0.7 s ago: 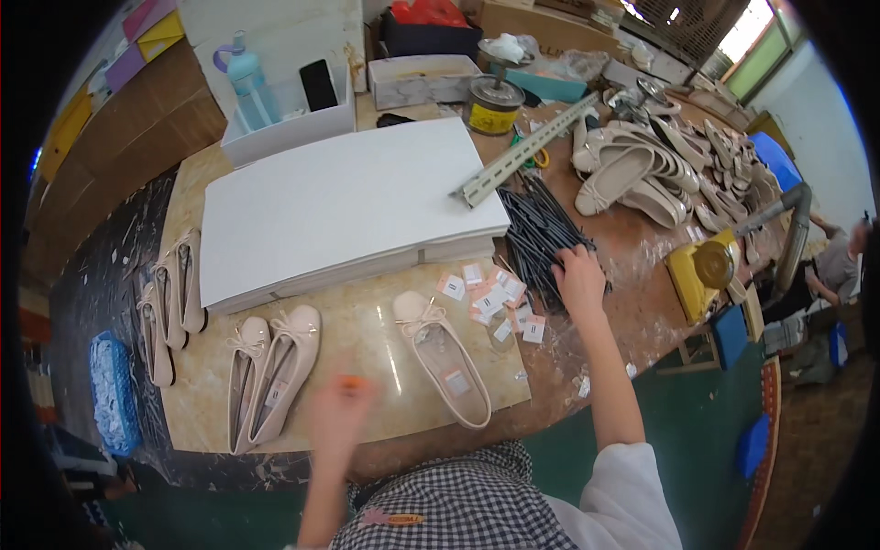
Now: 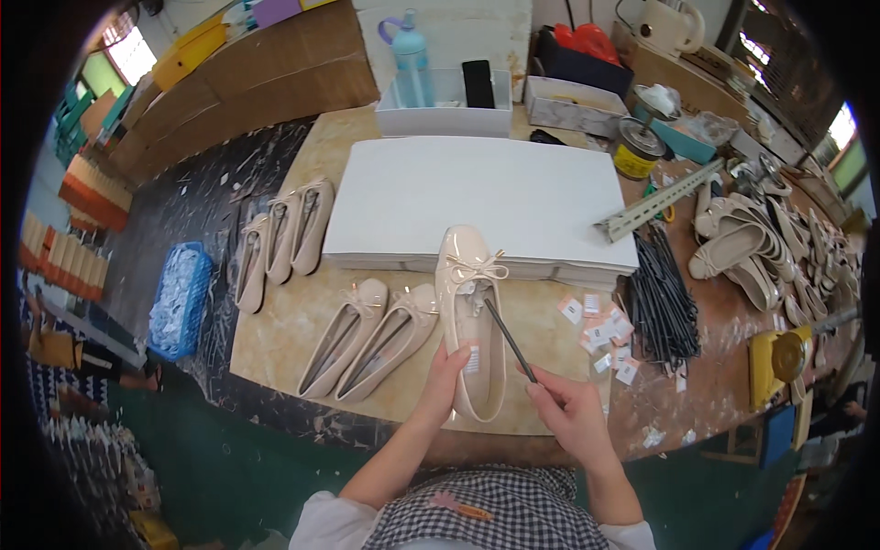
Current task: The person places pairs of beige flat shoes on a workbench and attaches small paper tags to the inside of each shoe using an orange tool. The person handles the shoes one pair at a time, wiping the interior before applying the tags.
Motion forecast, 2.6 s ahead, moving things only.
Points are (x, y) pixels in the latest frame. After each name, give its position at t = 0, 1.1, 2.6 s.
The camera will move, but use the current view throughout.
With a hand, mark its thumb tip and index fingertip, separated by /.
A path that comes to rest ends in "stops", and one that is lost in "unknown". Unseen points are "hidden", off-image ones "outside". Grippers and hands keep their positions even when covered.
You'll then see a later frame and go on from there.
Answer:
beige flat shoe with bow: (470, 319) (410, 374) (284, 202)
beige flat shoe with bow: (389, 341) (395, 325) (272, 180)
beige flat shoe with bow: (342, 337) (329, 339) (242, 181)
black plastic shoe stick: (509, 338) (409, 377) hidden
left hand: (466, 348)/(477, 334) (379, 371)/(379, 348) (249, 223)/(217, 209)
right hand: (534, 388)/(529, 363) (562, 374)/(555, 360) (721, 275)/(724, 254)

